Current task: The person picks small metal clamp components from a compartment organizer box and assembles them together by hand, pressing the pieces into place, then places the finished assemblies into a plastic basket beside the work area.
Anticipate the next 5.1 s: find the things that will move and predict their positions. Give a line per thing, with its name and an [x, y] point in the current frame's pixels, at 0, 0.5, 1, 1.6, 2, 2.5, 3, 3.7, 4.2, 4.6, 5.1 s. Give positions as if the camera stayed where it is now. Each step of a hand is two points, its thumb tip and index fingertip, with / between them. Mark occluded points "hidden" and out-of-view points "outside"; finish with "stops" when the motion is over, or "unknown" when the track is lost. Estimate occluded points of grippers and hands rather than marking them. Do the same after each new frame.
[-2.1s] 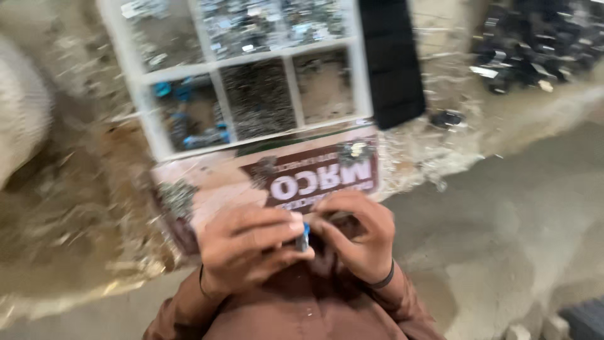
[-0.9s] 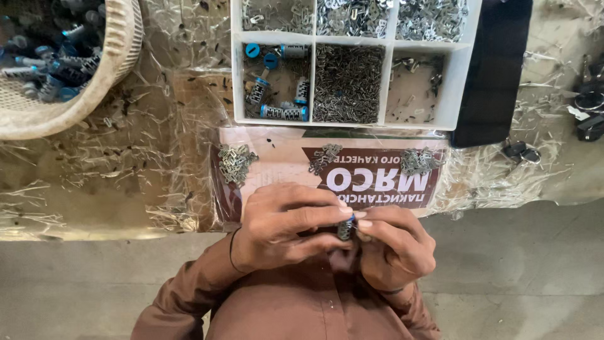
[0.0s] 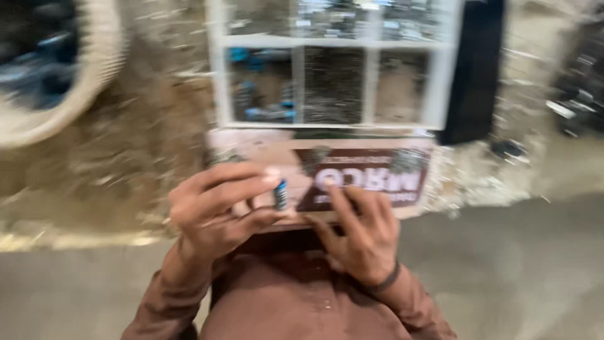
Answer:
grey lock cylinder with blue cap: [280, 195] [285, 203] [307, 219] [341, 230] [344, 229] [336, 224] [288, 201] [307, 206] [336, 226] [337, 229] [348, 226]
left hand: [282, 207]/[267, 176] [290, 219]/[275, 188] [307, 230]/[298, 202] [336, 243]/[336, 215] [342, 244]/[342, 212] [333, 232]/[334, 210] [295, 216]/[277, 186] [309, 222]/[299, 191] [335, 236]/[332, 210] [334, 234]/[337, 213] [348, 243]/[347, 211]
right hand: [312, 217]/[329, 184] [311, 222]/[334, 185] [325, 246]/[324, 237] [359, 232]/[370, 228] [351, 227]/[365, 229] [343, 226]/[347, 211] [338, 202]/[346, 184] [336, 234]/[340, 229] [343, 230]/[354, 228] [348, 245]/[356, 228] [362, 215]/[406, 188]

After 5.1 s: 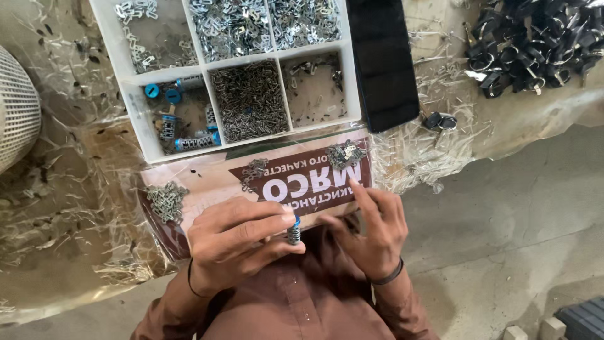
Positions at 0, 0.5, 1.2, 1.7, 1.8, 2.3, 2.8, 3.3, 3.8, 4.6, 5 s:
grey lock cylinder with blue cap: [293, 230] [299, 230] [299, 234] [311, 250] [310, 248] [308, 239] [307, 236] [322, 224] [309, 209] [304, 225] [287, 220]
pair of black-headed keys on a ring: [438, 122] [438, 122] [438, 122] [438, 122] [438, 122] [438, 122] [438, 122] [438, 122] [445, 140] [348, 222] [323, 220]
left hand: [299, 247]/[287, 216] [303, 247]/[293, 214] [304, 248]/[295, 218] [308, 263]/[305, 232] [306, 262]/[302, 232] [306, 257]/[296, 226] [303, 250]/[294, 223] [311, 237]/[316, 218] [300, 222]/[306, 210] [303, 230]/[304, 217] [282, 224]/[287, 212]
right hand: [320, 215]/[352, 179] [310, 225]/[347, 178] [322, 225]/[327, 204] [326, 266]/[327, 252] [323, 238]/[329, 227] [324, 245]/[328, 241] [321, 240]/[324, 234] [341, 220]/[342, 211] [440, 142]/[453, 133] [341, 223]/[352, 204] [319, 217]/[331, 207]

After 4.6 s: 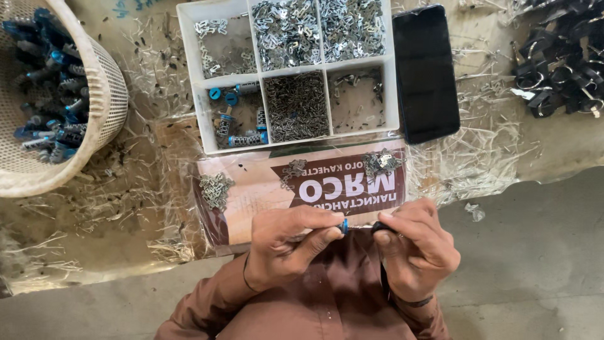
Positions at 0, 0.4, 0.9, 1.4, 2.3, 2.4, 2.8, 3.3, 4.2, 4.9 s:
grey lock cylinder with blue cap: [336, 226] [320, 220] [312, 218] [314, 207] [311, 210] [310, 208] [311, 209] [312, 208] [316, 206] [333, 223]
pair of black-headed keys on a ring: [379, 229] [354, 225] [345, 226] [383, 227] [328, 228] [325, 227] [324, 225] [326, 226] [351, 216] [347, 222]
left hand: [335, 231]/[337, 218] [315, 223]/[321, 213] [311, 221]/[315, 211] [312, 224]/[315, 205] [307, 223]/[309, 205] [308, 221]/[307, 205] [305, 222]/[307, 205] [302, 228]/[307, 206] [302, 222]/[311, 197] [319, 235]/[329, 213]
right hand: [373, 229]/[385, 211] [351, 221]/[364, 211] [344, 226]/[355, 217] [383, 247]/[401, 241] [324, 225]/[336, 225] [326, 225]/[333, 225] [325, 224]/[330, 225] [327, 226]/[333, 227] [356, 217]/[360, 206] [343, 223]/[348, 211]

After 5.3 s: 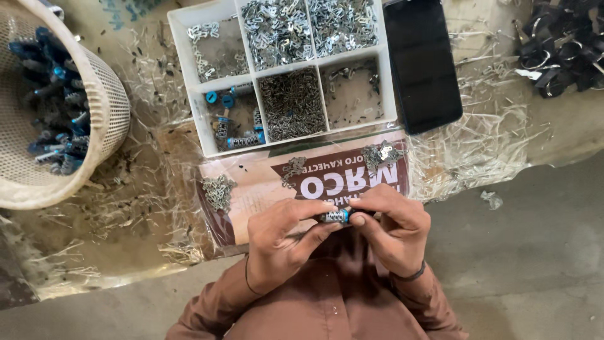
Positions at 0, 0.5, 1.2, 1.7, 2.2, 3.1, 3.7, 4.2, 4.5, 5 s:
grey lock cylinder with blue cap: [334, 216] [322, 217] hidden hidden hidden hidden hidden hidden hidden hidden
pair of black-headed keys on a ring: [359, 214] [345, 216] hidden hidden hidden hidden hidden hidden hidden hidden
pair of black-headed keys on a ring: hidden hidden hidden outside [342, 212] [341, 201] [492, 137] [476, 127] stops
grey lock cylinder with blue cap: [222, 127] [222, 127] [222, 127] [222, 127] [222, 127] [222, 127] [265, 144] [302, 158] [324, 166] [292, 116]
left hand: [335, 225]/[328, 204] [326, 227]/[327, 207] [283, 198]/[272, 187] [293, 181]/[285, 172] [325, 211]/[321, 198] [307, 216]/[312, 205] [226, 127]/[227, 106] [243, 171]/[252, 149] [317, 193]/[301, 161] [284, 136]/[265, 100]
right hand: [351, 216]/[353, 201] [339, 217]/[338, 206] [474, 31]/outside outside [354, 203]/[346, 202] [352, 210]/[344, 196] [472, 128]/[481, 117] [380, 205]/[395, 178] [331, 172]/[330, 151] [319, 104]/[326, 81]

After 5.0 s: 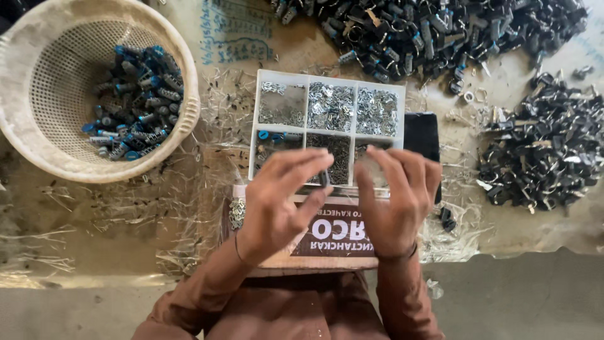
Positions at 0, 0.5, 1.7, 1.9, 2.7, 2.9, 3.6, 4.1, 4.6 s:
grey lock cylinder with blue cap: [326, 174] [326, 160] [323, 163] [322, 164] [322, 162] [320, 164] [321, 164] [318, 155] [320, 154]
left hand: [326, 188]/[327, 159] [323, 172]/[322, 141] [318, 172]/[316, 144] [317, 171]/[317, 144] [316, 171]/[315, 144] [316, 170]/[317, 147] [316, 170]/[316, 145] [314, 164]/[312, 138] [314, 165]/[312, 137]
right hand: [354, 172]/[364, 158] [343, 148]/[346, 139] [332, 153]/[337, 155] [328, 155]/[333, 154] [333, 160]/[333, 158] [329, 164]/[329, 159] [330, 168]/[333, 159] [336, 140]/[340, 131] [334, 153]/[338, 154]

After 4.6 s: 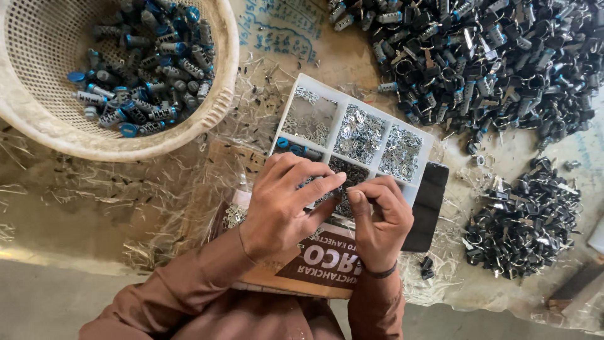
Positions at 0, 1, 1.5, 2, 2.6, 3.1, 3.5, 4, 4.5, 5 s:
left hand: [331, 200]/[342, 176] [330, 198]/[341, 175] [329, 199]/[345, 177] [327, 202]/[345, 180] [329, 199]/[342, 177] [327, 199]/[342, 178] [328, 201]/[342, 178] [325, 205]/[345, 189] [333, 205]/[340, 182] [334, 200]/[335, 176]
right hand: [352, 190]/[354, 192] [351, 189]/[352, 187] [346, 189]/[351, 187] [341, 192]/[348, 191] [351, 193]/[353, 184] [350, 197]/[350, 187] [344, 198]/[369, 171] [344, 198]/[373, 165] [347, 202]/[378, 170] [345, 178]/[350, 171]

